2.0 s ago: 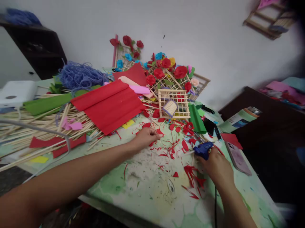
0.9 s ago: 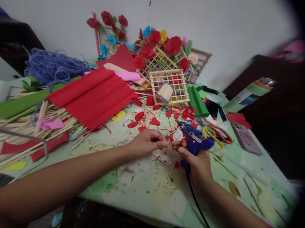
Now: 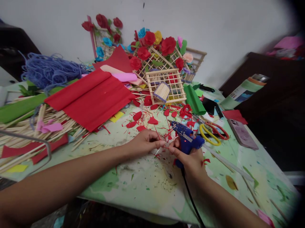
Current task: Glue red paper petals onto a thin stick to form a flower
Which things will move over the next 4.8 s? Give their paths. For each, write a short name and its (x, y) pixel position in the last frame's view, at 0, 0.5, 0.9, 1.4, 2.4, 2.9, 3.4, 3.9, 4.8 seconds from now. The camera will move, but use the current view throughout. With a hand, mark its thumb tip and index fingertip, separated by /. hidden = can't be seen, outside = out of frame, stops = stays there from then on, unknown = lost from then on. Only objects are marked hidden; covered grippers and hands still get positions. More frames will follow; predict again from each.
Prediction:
blue hot glue gun: (186, 138) (196, 145) (183, 153) (183, 151) (183, 151) (185, 150) (185, 149) (186, 149) hidden
thin wooden stick: (166, 144) (157, 128) (157, 130) (157, 131) (157, 131) (157, 130) (158, 129) (157, 128) hidden
left hand: (167, 143)/(163, 147) (158, 127)/(152, 135) (158, 125)/(151, 134) (158, 128)/(153, 135) (158, 128)/(152, 135) (158, 127)/(151, 135) (158, 126)/(150, 135) (157, 125)/(150, 133) (157, 123)/(151, 131)
right hand: (170, 146)/(176, 146) (192, 153)/(187, 141) (175, 160)/(176, 156) (174, 158)/(178, 160) (174, 156)/(179, 159) (176, 157)/(181, 160) (176, 155)/(182, 159) (177, 152)/(184, 158) unknown

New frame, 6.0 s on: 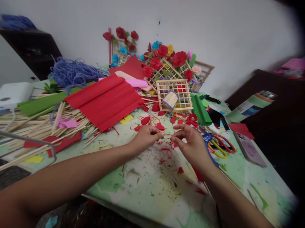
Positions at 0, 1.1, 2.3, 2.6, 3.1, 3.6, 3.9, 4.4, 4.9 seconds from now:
left hand: (166, 133)/(159, 140) (163, 132)/(153, 139) (165, 134)/(156, 143) (166, 136)/(156, 143) (167, 136)/(154, 144) (167, 132)/(155, 147) (167, 129)/(155, 147) (165, 128)/(158, 147) (167, 134)/(165, 137)
right hand: (172, 137)/(173, 129) (173, 140)/(170, 131) (166, 139)/(168, 132) (166, 140)/(169, 131) (168, 139)/(170, 129) (171, 141)/(168, 132) (170, 141)/(165, 134) (165, 143)/(162, 134) (173, 139)/(172, 129)

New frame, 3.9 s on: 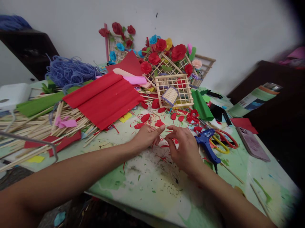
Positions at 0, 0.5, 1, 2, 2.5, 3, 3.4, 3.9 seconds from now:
thin wooden stick: (163, 130) (162, 129) (167, 132) (167, 131) (159, 125) (163, 134) (157, 123) (160, 124)
left hand: (167, 125)/(155, 144) (165, 125)/(158, 144) (167, 131)/(165, 133) (166, 130)/(161, 137) (161, 121)/(157, 130) (167, 128)/(160, 136) (162, 121)/(156, 130) (162, 120)/(158, 128)
right hand: (170, 138)/(165, 131) (166, 140)/(162, 131) (173, 136)/(172, 125) (171, 138)/(167, 135) (183, 128)/(181, 124) (165, 138)/(165, 140) (166, 140)/(165, 146) (168, 133)/(168, 138)

